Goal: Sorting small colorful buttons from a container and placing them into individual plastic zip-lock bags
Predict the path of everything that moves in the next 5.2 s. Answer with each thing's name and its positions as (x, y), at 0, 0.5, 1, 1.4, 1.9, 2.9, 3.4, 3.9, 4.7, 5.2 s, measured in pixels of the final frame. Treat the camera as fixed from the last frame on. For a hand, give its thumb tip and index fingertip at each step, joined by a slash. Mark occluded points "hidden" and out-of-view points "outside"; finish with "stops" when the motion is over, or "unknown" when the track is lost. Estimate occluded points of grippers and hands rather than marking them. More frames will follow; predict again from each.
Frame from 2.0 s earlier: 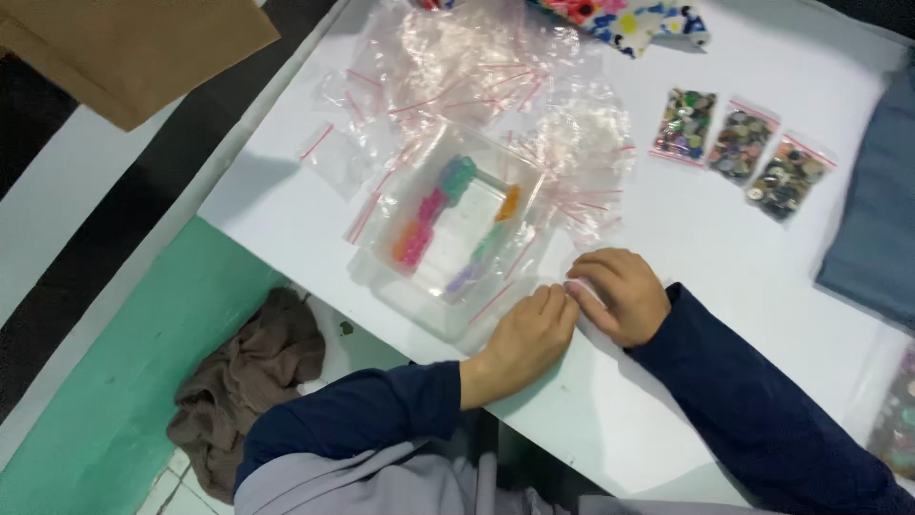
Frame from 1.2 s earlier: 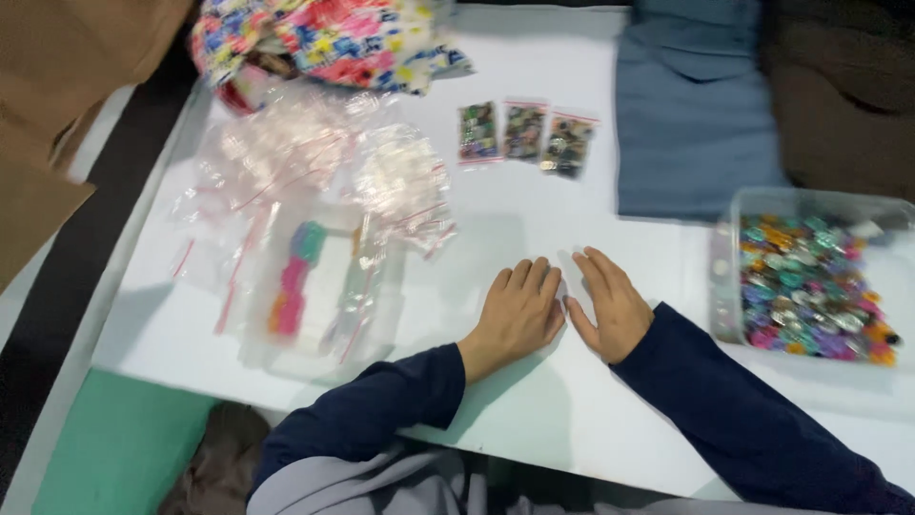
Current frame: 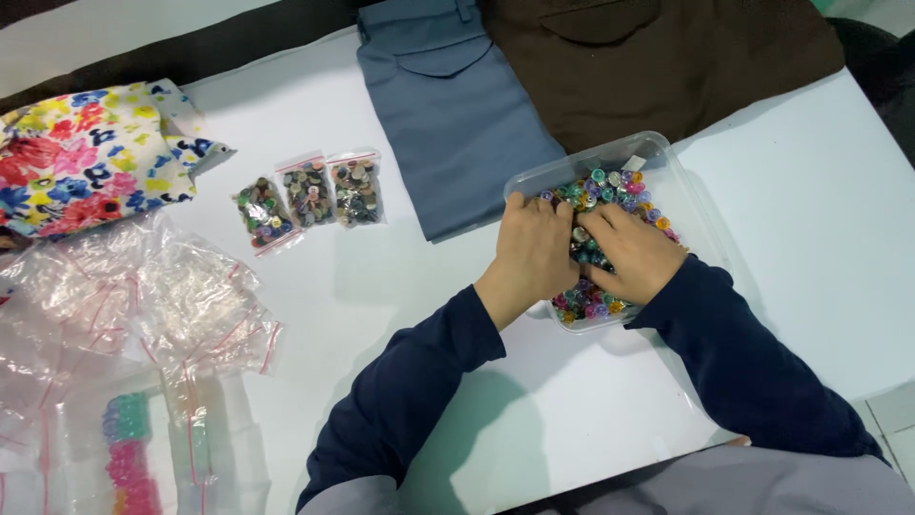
left hand: (565, 261)/(559, 222) (565, 226)/(577, 197) (583, 225)/(581, 204) (576, 254)/(572, 222) (580, 241)/(580, 205) (565, 241)/(571, 221) (563, 255)/(560, 249) (584, 249)/(586, 239) (572, 240)/(575, 242) (581, 222)/(569, 230)
right hand: (588, 266)/(579, 225) (600, 224)/(601, 201) (604, 210)/(597, 188) (620, 204)/(609, 179) (615, 219)/(601, 195) (619, 225)/(600, 191) (603, 253)/(593, 217) (603, 257)/(589, 208) (609, 239)/(599, 220) (608, 205)/(626, 219)

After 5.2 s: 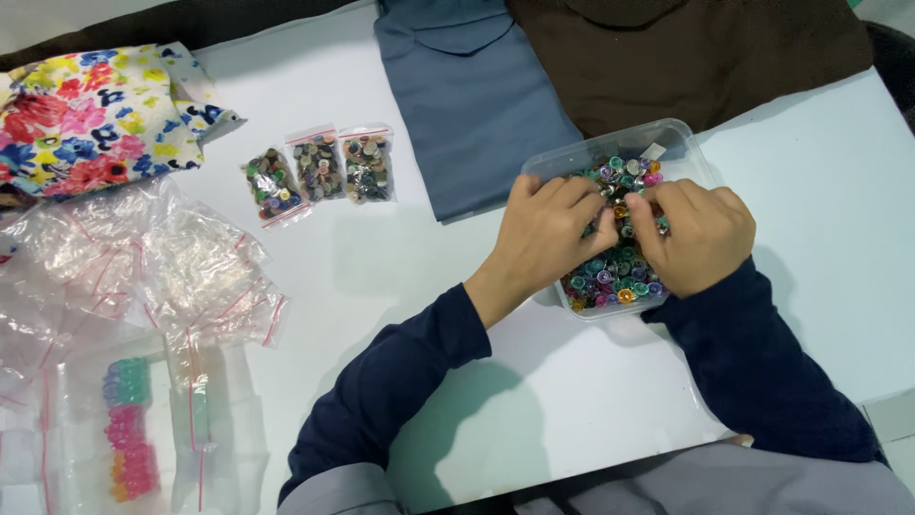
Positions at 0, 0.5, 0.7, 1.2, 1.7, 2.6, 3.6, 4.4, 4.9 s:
left hand: (606, 206)/(593, 214) (438, 275)/(440, 254) (422, 287)/(414, 262) (427, 292)/(429, 278) (432, 295)/(428, 273) (581, 255)/(575, 218) (579, 207)/(577, 183) (587, 244)/(571, 216) (579, 228)/(571, 217)
right hand: (634, 191)/(651, 207) (481, 364)/(467, 355) (453, 306)/(444, 293) (457, 280)/(450, 268) (457, 284)/(449, 263) (582, 267)/(574, 194) (617, 203)/(592, 193) (614, 196)/(590, 166) (614, 203)/(590, 161)

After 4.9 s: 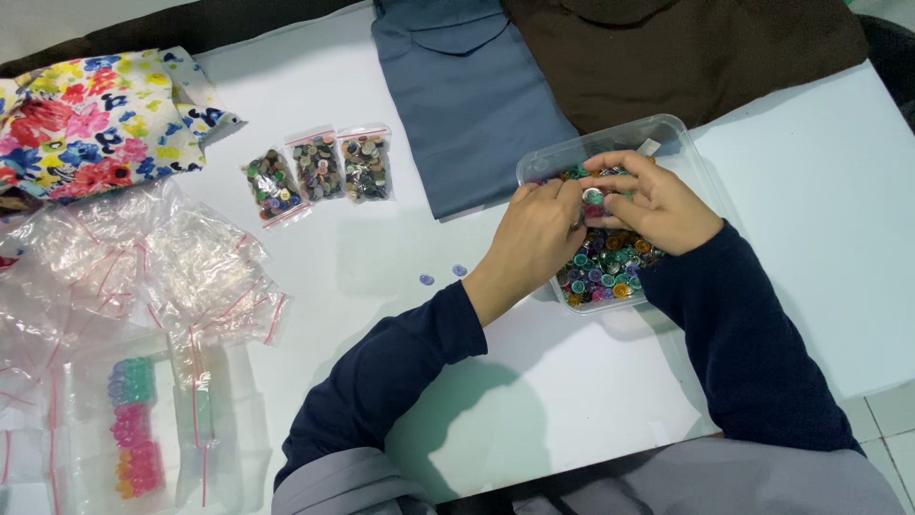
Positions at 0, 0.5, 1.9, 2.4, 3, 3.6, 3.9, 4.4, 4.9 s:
small translucent purple button: hidden hidden (489, 210) (423, 257) (365, 297) (365, 297) hidden hidden hidden
left hand: (579, 226)/(570, 216) (597, 230)/(588, 208) (488, 214)/(497, 191) (393, 297)/(379, 289) (371, 306)/(363, 290) (373, 304)/(362, 291) (385, 305)/(372, 286) (399, 298)/(392, 285) (419, 302)/(401, 277)
right hand: (612, 200)/(588, 160) (611, 190)/(592, 151) (546, 283)/(528, 269) (421, 321)/(417, 309) (387, 295)/(386, 279) (390, 298)/(395, 276) (416, 290)/(423, 274) (429, 283)/(430, 272) (433, 321)/(423, 290)

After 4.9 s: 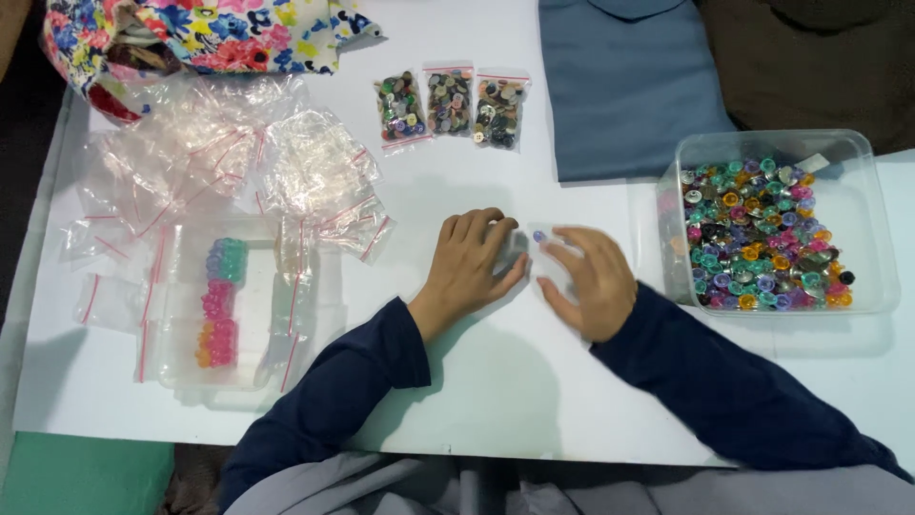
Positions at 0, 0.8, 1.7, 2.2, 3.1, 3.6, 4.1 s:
small translucent purple button: hidden hidden hidden hidden hidden (743, 220) (748, 201)
left hand: (525, 256)/(515, 226) (698, 271)/(680, 223) (746, 238)/(759, 177) (769, 223)/(782, 197) (753, 229)/(757, 214) (759, 247)/(763, 221) (755, 214)/(767, 186)
right hand: (538, 276)/(544, 242) (690, 295)/(705, 202) (794, 214)/(762, 177) (806, 216)/(761, 175) (767, 230)/(749, 189) (785, 205)/(750, 194) (761, 210)/(768, 193)

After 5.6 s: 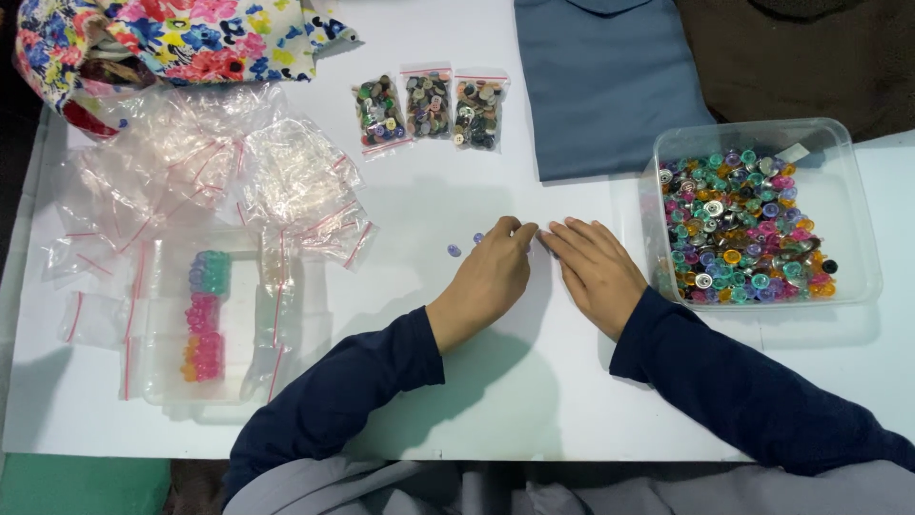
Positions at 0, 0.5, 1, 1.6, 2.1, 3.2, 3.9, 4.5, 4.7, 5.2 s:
small translucent purple button: hidden hidden hidden hidden hidden hidden (719, 202) (707, 176) (640, 172) hidden
left hand: (515, 256)/(529, 233) (523, 255)/(533, 236) (556, 233)/(564, 191) (701, 295)/(684, 252) (690, 226)/(669, 230) (730, 197)/(740, 172) (710, 209)/(733, 192) (712, 189)/(706, 174) (641, 190)/(642, 171) (470, 272)/(468, 260)
right hand: (560, 260)/(543, 233) (560, 253)/(545, 233) (577, 301)/(570, 275) (710, 297)/(700, 230) (710, 237)/(705, 202) (744, 213)/(720, 171) (734, 228)/(706, 178) (745, 187)/(751, 187) (749, 178)/(751, 178) (531, 301)/(522, 287)

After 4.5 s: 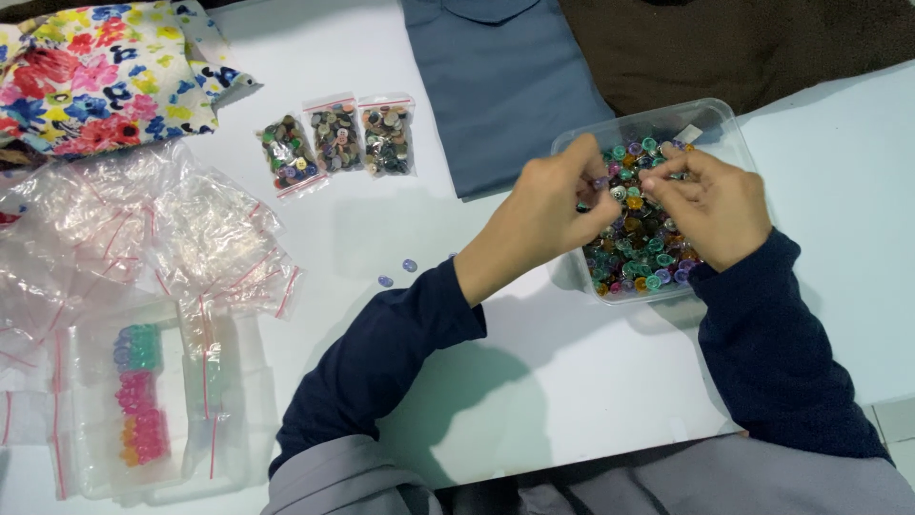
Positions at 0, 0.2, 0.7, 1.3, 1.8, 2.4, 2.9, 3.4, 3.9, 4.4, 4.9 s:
small translucent purple button: (599, 183) (537, 187) hidden hidden hidden hidden hidden hidden (400, 284) stops
small translucent purple button: hidden hidden (450, 307) hidden hidden (430, 274) stops
left hand: (604, 196)/(594, 183) (540, 206)/(535, 189) (403, 305)/(401, 293) (380, 310)/(382, 297) (383, 303)/(386, 291) (394, 297)/(388, 281) (380, 295)/(387, 284) (382, 297)/(387, 283) (459, 249)/(475, 237) (609, 268)/(618, 222) (600, 232)/(606, 209)
right hand: (646, 182)/(652, 181) (639, 179)/(642, 178) (462, 328)/(451, 315) (411, 290)/(406, 277) (417, 289)/(404, 278) (421, 286)/(411, 266) (424, 283)/(417, 268) (422, 281)/(416, 265) (526, 302)/(510, 287) (621, 282)/(613, 194) (633, 239)/(618, 189)

